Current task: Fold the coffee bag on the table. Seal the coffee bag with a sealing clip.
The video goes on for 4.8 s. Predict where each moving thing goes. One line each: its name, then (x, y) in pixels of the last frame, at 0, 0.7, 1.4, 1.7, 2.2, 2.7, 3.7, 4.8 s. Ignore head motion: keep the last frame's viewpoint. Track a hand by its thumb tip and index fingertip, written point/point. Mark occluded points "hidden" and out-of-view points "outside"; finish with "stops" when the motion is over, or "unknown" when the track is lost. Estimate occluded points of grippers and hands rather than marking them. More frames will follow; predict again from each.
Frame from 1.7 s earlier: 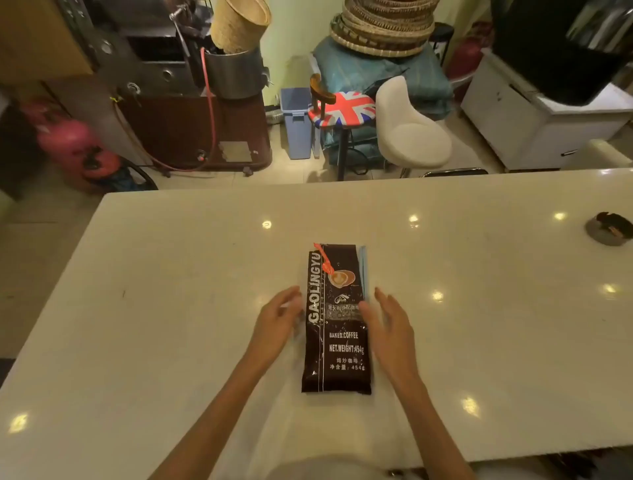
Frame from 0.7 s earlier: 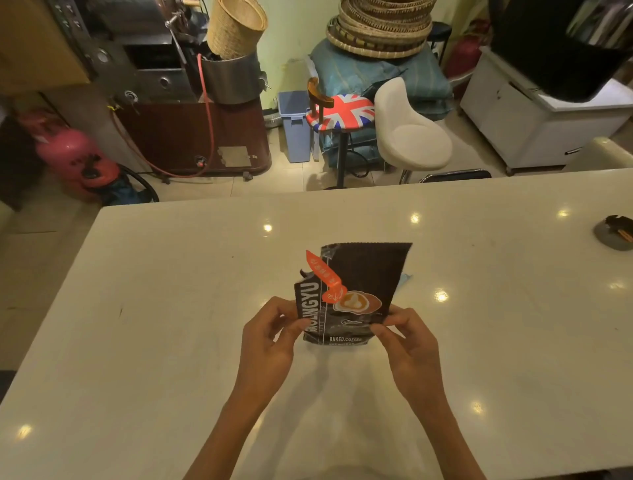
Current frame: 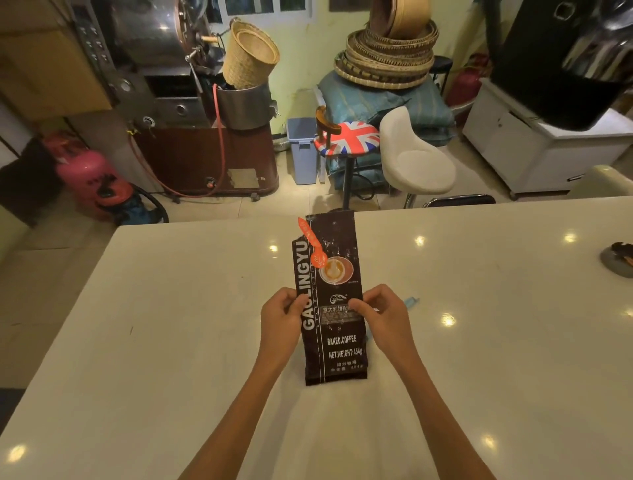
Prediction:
dark brown GAOLINGYU coffee bag: (331, 300) (337, 313) (339, 314) (337, 338) (332, 337) (323, 331) (312, 353) (302, 350)
light blue sealing clip: (408, 303) (408, 303) (408, 303) (408, 303) (408, 303) (408, 303) (408, 303) (382, 314)
left hand: (301, 295)/(304, 304) (316, 301)/(317, 282) (325, 293)/(327, 270) (314, 298)/(318, 291) (310, 293)/(309, 294) (295, 284)/(303, 298) (299, 298)/(307, 306) (269, 308)/(272, 305)
right hand: (351, 300)/(363, 301) (363, 300)/(364, 295) (355, 295)/(358, 278) (352, 299)/(357, 291) (352, 284)/(340, 303) (349, 289)/(337, 317) (325, 299)/(325, 305) (390, 319)/(388, 314)

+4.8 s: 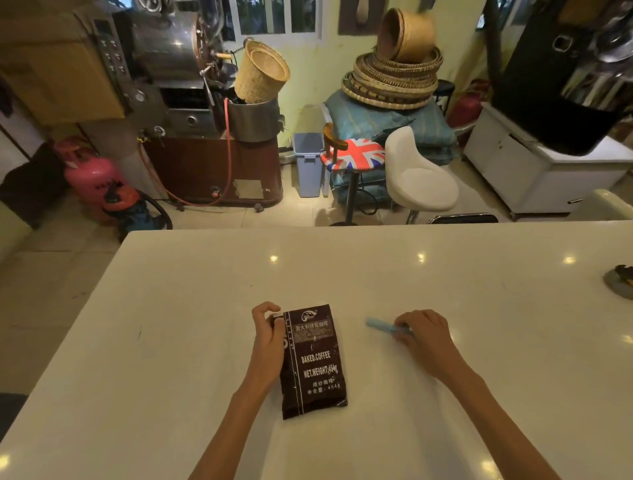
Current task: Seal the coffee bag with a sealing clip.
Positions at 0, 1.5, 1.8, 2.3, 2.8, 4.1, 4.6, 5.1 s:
light blue sealing clip: (390, 328) (309, 327) (317, 327) (398, 313) (370, 323) (342, 323) (369, 322) (339, 328)
left hand: (279, 317)/(283, 314) (299, 313)/(310, 331) (291, 312)/(304, 329) (305, 320)/(308, 310) (301, 321)/(284, 290) (303, 309)/(316, 308) (292, 327)/(283, 297) (311, 324)/(295, 292)
right hand: (398, 333)/(396, 328) (326, 324)/(325, 318) (330, 332)/(327, 320) (423, 323)/(417, 312) (392, 327)/(385, 321) (368, 335)/(366, 323) (390, 334)/(389, 325) (359, 334)/(360, 324)

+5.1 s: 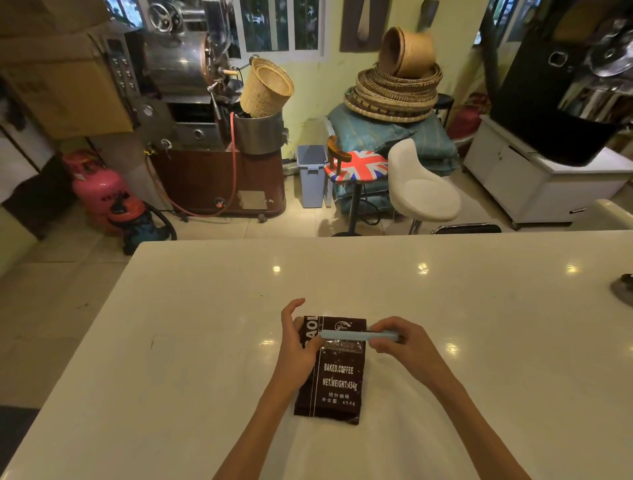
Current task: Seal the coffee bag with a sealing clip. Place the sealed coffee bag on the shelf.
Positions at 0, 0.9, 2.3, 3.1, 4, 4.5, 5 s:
dark brown GAOLINGYU coffee bag: (332, 368) (335, 368) (341, 367) (342, 369) (346, 334) (361, 343) (348, 344)
light blue sealing clip: (359, 336) (336, 327) (336, 327) (337, 329) (338, 293) (353, 300) (345, 303)
left hand: (323, 334)/(307, 301) (327, 339)/(294, 303) (320, 322)/(321, 322) (319, 321)/(319, 323) (328, 316)/(323, 315) (344, 325)/(342, 323) (342, 325)/(340, 321)
right hand: (371, 344)/(372, 334) (345, 335)/(356, 313) (348, 329)/(351, 326) (350, 330)/(354, 328) (367, 307)/(352, 319) (372, 319)/(364, 322) (357, 324)/(356, 320)

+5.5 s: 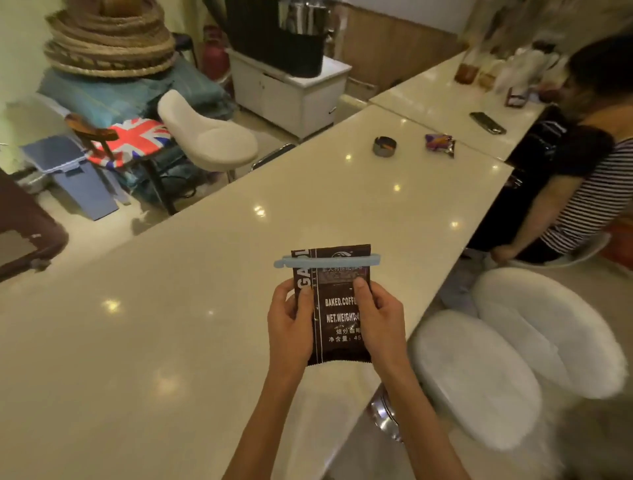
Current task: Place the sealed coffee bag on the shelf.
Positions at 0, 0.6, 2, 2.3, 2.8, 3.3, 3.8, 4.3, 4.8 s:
dark brown GAOLINGYU coffee bag: (335, 305) outside hidden hidden hidden hidden hidden hidden hidden
light blue sealing clip: (327, 261) outside hidden hidden hidden hidden hidden hidden hidden
left hand: (304, 286)/(306, 279) outside unknown
right hand: (358, 280)/(344, 290) outside unknown

